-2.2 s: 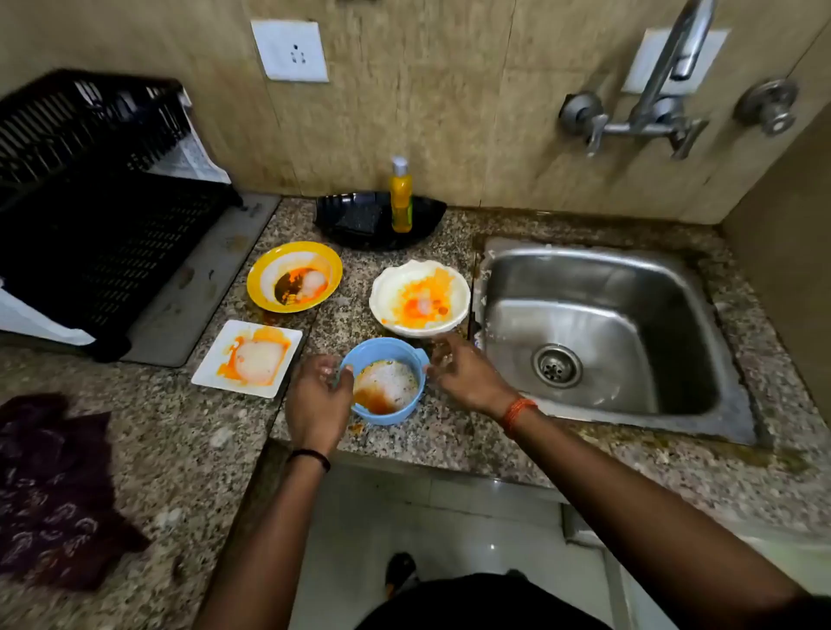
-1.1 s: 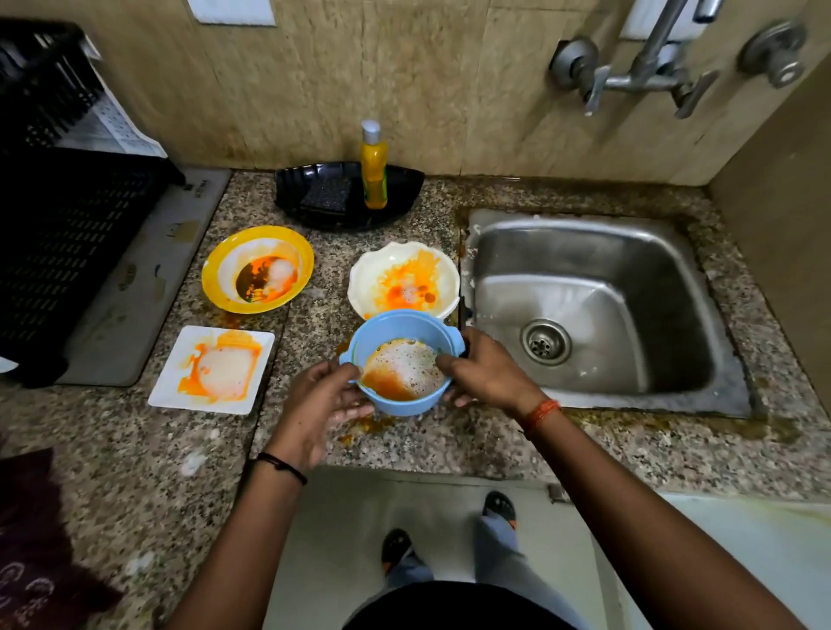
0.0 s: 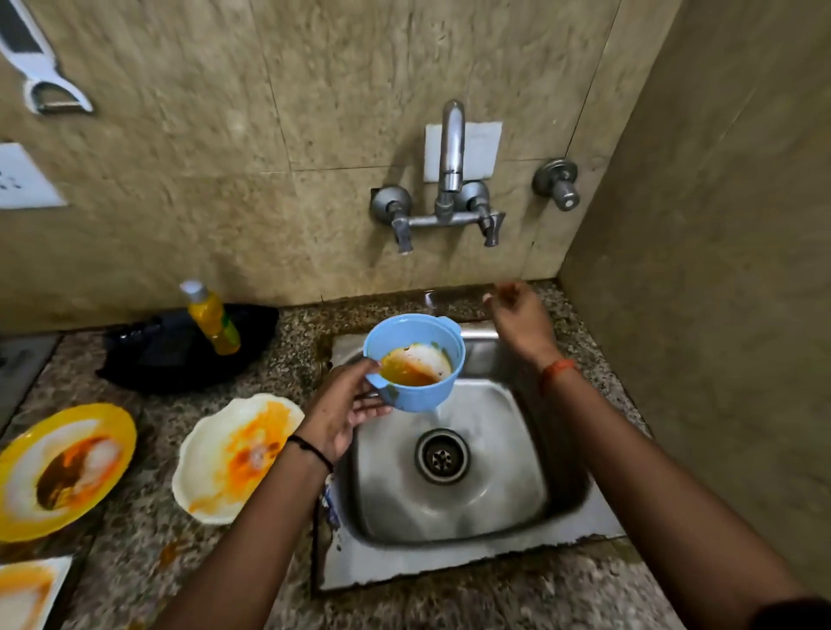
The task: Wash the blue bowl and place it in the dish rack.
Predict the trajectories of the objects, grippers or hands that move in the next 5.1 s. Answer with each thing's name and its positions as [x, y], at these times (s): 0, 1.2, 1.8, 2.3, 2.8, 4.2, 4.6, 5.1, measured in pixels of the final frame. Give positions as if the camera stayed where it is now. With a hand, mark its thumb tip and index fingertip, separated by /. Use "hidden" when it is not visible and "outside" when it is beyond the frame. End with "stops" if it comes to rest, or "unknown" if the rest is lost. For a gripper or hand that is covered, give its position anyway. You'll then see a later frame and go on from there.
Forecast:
blue plastic bowl: [414, 361] [439, 305] [452, 300] [450, 293] [453, 304] [451, 308] [451, 309] [429, 299]
left hand: [379, 367]/[383, 367] [417, 323]/[413, 311] [430, 318]/[426, 305] [427, 309]/[427, 301] [426, 314]/[427, 305] [423, 318]/[425, 313] [422, 317]/[423, 314] [393, 275]/[410, 291]
right hand: [484, 299]/[491, 292] [431, 356]/[429, 323] [418, 354]/[418, 304] [434, 339]/[436, 299] [438, 302]/[434, 305] [436, 333]/[431, 341] [427, 327]/[424, 334] [430, 304]/[425, 299]

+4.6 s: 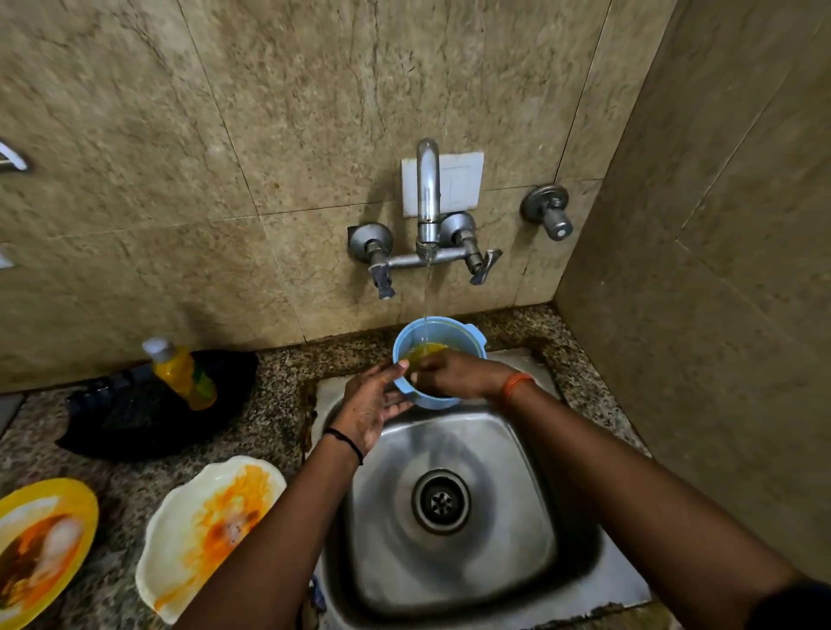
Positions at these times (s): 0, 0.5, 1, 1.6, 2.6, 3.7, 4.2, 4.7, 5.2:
blue plastic bowl: [439, 356] [414, 348] [440, 348] [444, 358] [441, 396] [404, 372] [422, 368] [458, 361] [438, 374]
left hand: [408, 366]/[409, 362] [374, 322]/[394, 336] [452, 341]/[409, 305] [466, 376]/[428, 307] [461, 408]/[429, 338] [375, 365]/[415, 364] [384, 371]/[401, 366] [386, 361]/[395, 352] [439, 392]/[412, 340]
right hand: [413, 378]/[412, 383] [415, 355]/[409, 347] [449, 336]/[440, 343] [474, 303]/[492, 303] [408, 338]/[398, 332] [423, 392]/[421, 377] [459, 398]/[440, 396] [441, 393]/[433, 387] [456, 347]/[447, 348]

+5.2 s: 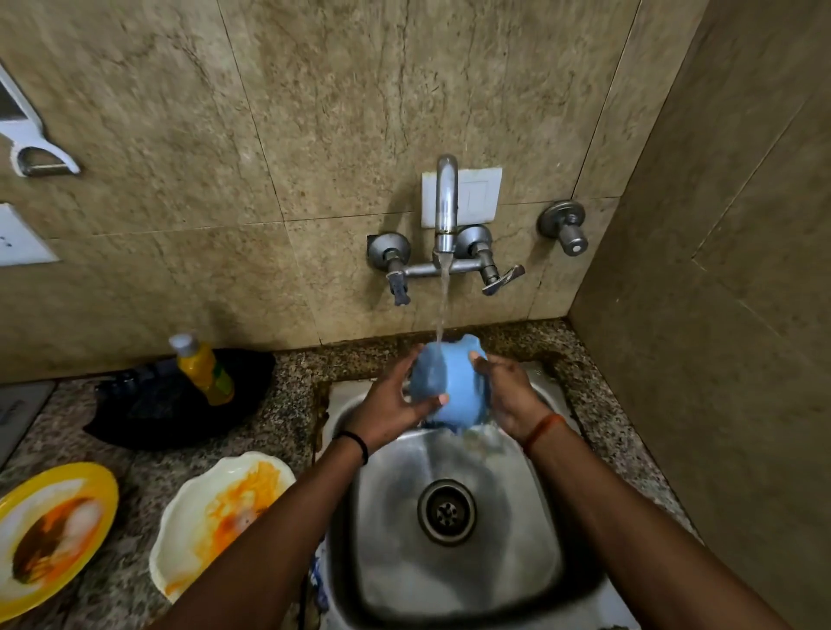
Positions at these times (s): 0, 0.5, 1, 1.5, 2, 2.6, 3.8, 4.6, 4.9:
blue plastic bowl: [449, 382] [457, 364] [449, 384] [455, 389] [448, 354] [446, 353] [444, 379] [407, 374] [443, 401]
left hand: [449, 400]/[425, 347] [473, 403]/[435, 320] [464, 385]/[443, 325] [469, 388]/[442, 328] [467, 390]/[434, 315] [468, 391]/[429, 313] [427, 379]/[431, 396] [384, 380]/[386, 386] [413, 394]/[421, 398]
right hand: [468, 356]/[459, 357] [475, 374]/[460, 370] [422, 320]/[411, 313] [422, 302]/[405, 287] [490, 281]/[485, 295] [496, 287]/[468, 303] [455, 426]/[426, 399] [452, 410]/[436, 380] [414, 403]/[416, 409]

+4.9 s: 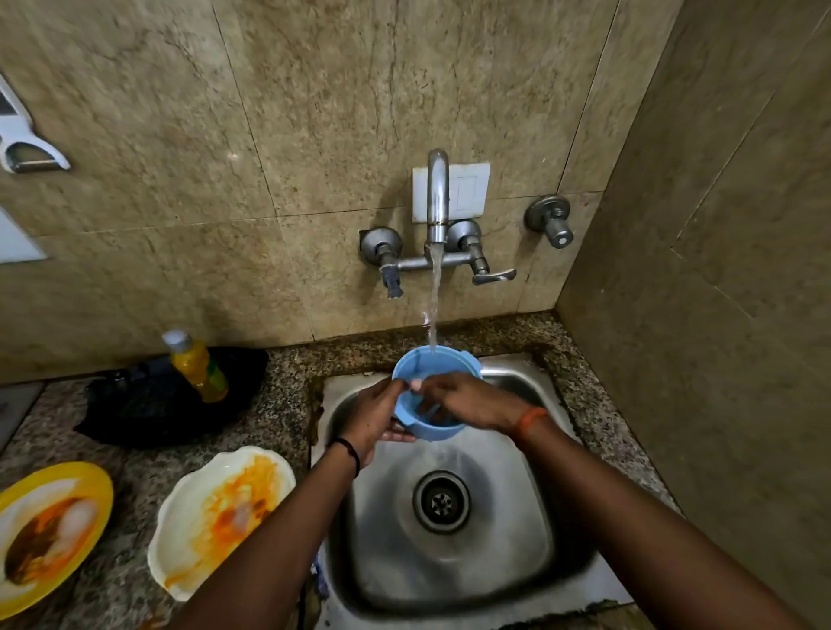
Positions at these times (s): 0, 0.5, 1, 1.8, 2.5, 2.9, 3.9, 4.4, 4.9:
blue plastic bowl: [436, 390] [430, 376] [455, 374] [450, 365] [356, 471] [35, 611] outside outside outside
left hand: [407, 384]/[416, 387] [403, 368]/[406, 370] [460, 346]/[455, 336] [453, 338]/[441, 310] [318, 432]/[333, 382] [25, 604]/outside outside outside outside
right hand: [409, 392]/[410, 398] [456, 335]/[447, 334] [470, 272]/[459, 277] [485, 279]/[492, 275] [374, 418]/[356, 437] [94, 557]/[96, 532] outside outside outside

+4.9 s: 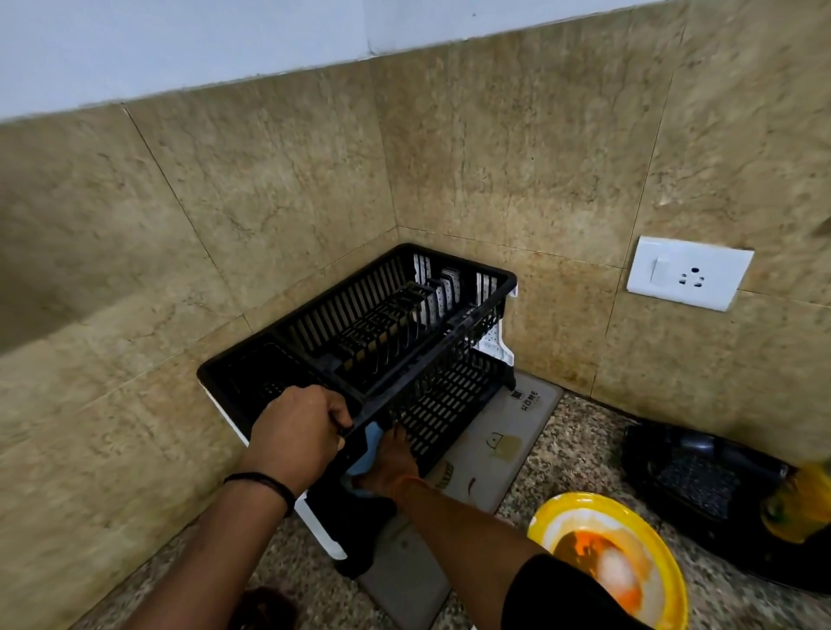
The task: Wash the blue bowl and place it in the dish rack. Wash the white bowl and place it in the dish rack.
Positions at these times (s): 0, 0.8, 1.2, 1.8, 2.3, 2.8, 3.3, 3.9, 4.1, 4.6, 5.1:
blue plastic bowl: [365, 457] [370, 497] [370, 497] hidden hidden hidden hidden hidden hidden hidden hidden
left hand: [335, 433]/[352, 424] [382, 436]/[367, 434] [805, 544]/[742, 518] outside outside outside outside outside outside outside outside
right hand: [349, 474]/[390, 425] [423, 471]/[418, 451] [791, 578]/[767, 574] outside outside outside outside unknown

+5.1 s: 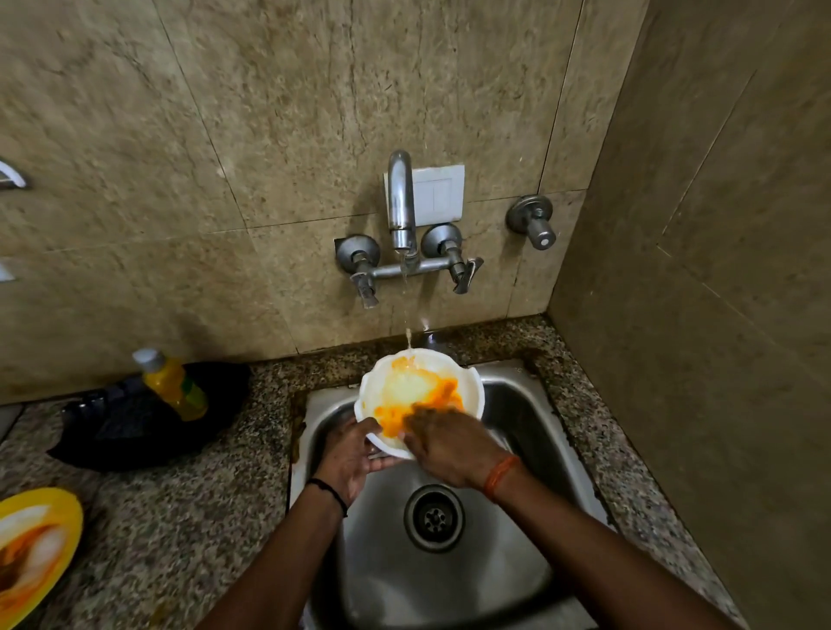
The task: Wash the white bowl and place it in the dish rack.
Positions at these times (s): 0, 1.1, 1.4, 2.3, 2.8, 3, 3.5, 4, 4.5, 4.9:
white scalloped bowl: [419, 401] [416, 400] [424, 390] [417, 400] [420, 394] [422, 385] [425, 382] [412, 389] [400, 409] [389, 387]
left hand: [383, 427]/[387, 413] [379, 427]/[381, 415] [386, 416]/[391, 407] [378, 424]/[382, 413] [380, 417]/[384, 411] [384, 406]/[387, 397] [386, 400]/[388, 388] [375, 415]/[381, 403] [359, 407]/[363, 393] [364, 424]/[359, 400]
right hand: [406, 430]/[414, 416] [403, 442]/[391, 432] [401, 434]/[393, 401] [410, 379]/[396, 385] [414, 390]/[403, 373] [447, 302]/[461, 293] [454, 263]/[447, 280] [445, 393]/[445, 366] [442, 440]/[429, 426] [431, 373]/[431, 353]

